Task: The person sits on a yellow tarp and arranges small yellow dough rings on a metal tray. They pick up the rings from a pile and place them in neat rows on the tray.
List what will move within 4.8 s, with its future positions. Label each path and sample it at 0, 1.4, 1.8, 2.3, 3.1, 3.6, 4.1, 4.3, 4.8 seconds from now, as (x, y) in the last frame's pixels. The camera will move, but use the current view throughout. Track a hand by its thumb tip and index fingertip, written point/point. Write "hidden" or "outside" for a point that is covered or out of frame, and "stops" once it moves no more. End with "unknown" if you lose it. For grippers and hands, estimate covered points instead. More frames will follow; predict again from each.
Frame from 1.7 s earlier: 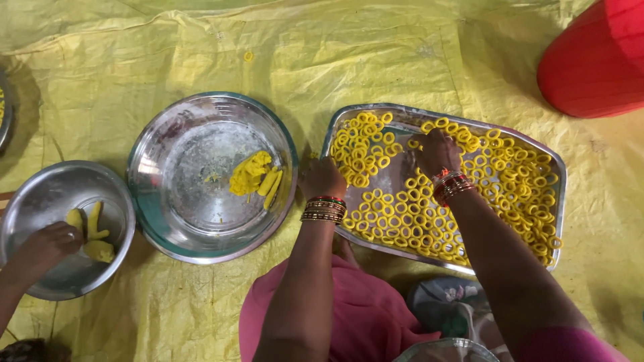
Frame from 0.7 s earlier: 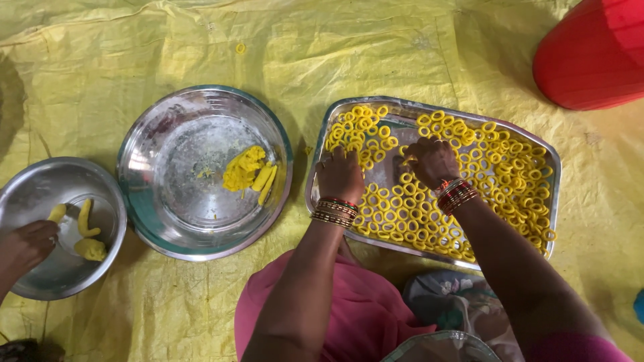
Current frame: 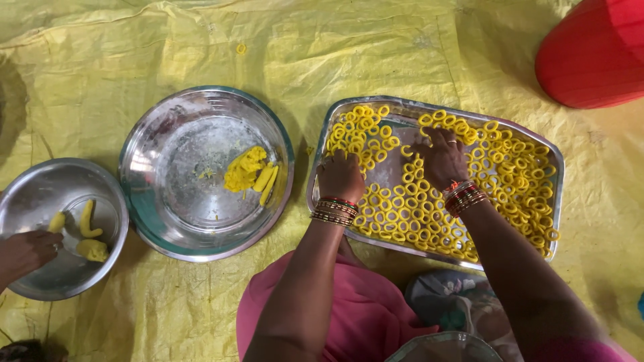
yellow dough ring: (406, 151) (422, 154) (422, 154) hidden hidden hidden hidden hidden hidden
yellow dough ring: (385, 132) (385, 132) (385, 132) (385, 132) (385, 132) (385, 132) (391, 131) (409, 133) (410, 129)
right hand: (427, 158)/(412, 150) (437, 153)/(428, 142) (432, 151)/(418, 137) (431, 141)/(423, 134) (425, 143)/(411, 127) (417, 138)/(413, 124) (403, 145)/(393, 132) (412, 141)/(411, 132) (413, 135)/(413, 131)

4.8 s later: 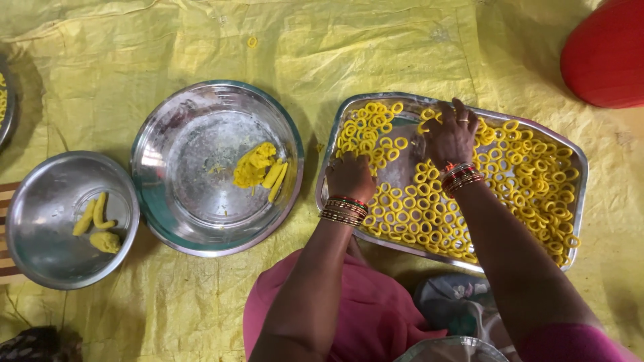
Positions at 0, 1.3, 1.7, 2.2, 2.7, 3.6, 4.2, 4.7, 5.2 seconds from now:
yellow dough ring: (401, 143) (401, 143) (400, 142) (423, 151) hidden hidden hidden hidden hidden
yellow dough ring: (392, 155) (392, 155) (392, 155) (392, 155) (392, 155) (416, 159) (416, 161) hidden hidden
right hand: (427, 134)/(427, 129) (430, 141)/(427, 129) (411, 151)/(404, 144) (437, 153)/(430, 149) (412, 159)/(410, 152) (431, 171)/(420, 161) (417, 166)/(412, 156) (420, 171)/(409, 163) (433, 179)/(417, 166)

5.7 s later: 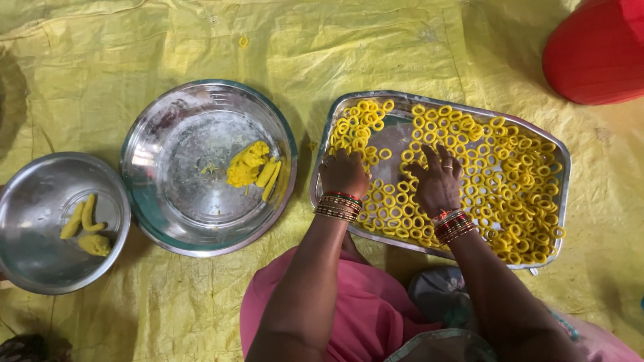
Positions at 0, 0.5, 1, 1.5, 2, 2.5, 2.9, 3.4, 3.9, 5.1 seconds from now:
yellow dough ring: (385, 154) (385, 154) (403, 168) hidden hidden hidden hidden hidden hidden hidden
yellow dough ring: hidden hidden hidden hidden (385, 153) (386, 148) (386, 148) (386, 148) (386, 148) (397, 158)
right hand: (422, 183)/(408, 170) (390, 171)/(384, 156) (412, 194)/(396, 182) (408, 183)/(395, 174) (407, 176)/(393, 165) (405, 182)/(387, 173) (399, 169)/(385, 161) (408, 171)/(398, 152) (413, 178)/(398, 164) (418, 166)/(400, 157)

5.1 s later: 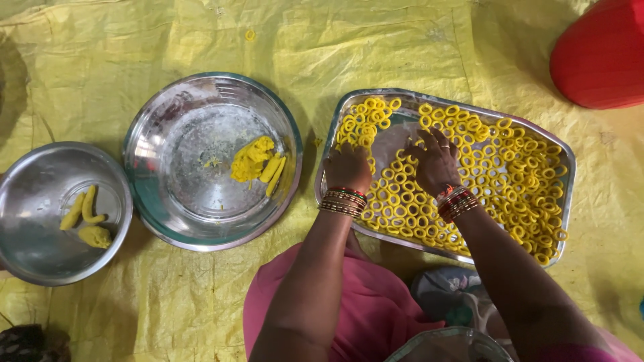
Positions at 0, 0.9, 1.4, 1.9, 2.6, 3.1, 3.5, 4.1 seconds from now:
yellow dough ring: hidden (392, 137) (401, 138) (409, 143) stops
left hand: (364, 162)/(358, 154) (363, 164)/(361, 156) (364, 165)/(362, 155) (361, 162)/(359, 156) (362, 164)/(356, 158) (363, 164)/(361, 158) (371, 174)/(368, 172) (364, 164)/(363, 157)
right hand: (422, 163)/(404, 153) (400, 156)/(388, 148) (420, 154)/(402, 141) (418, 161)/(407, 149) (400, 146)/(404, 137) (421, 149)/(415, 139) stops

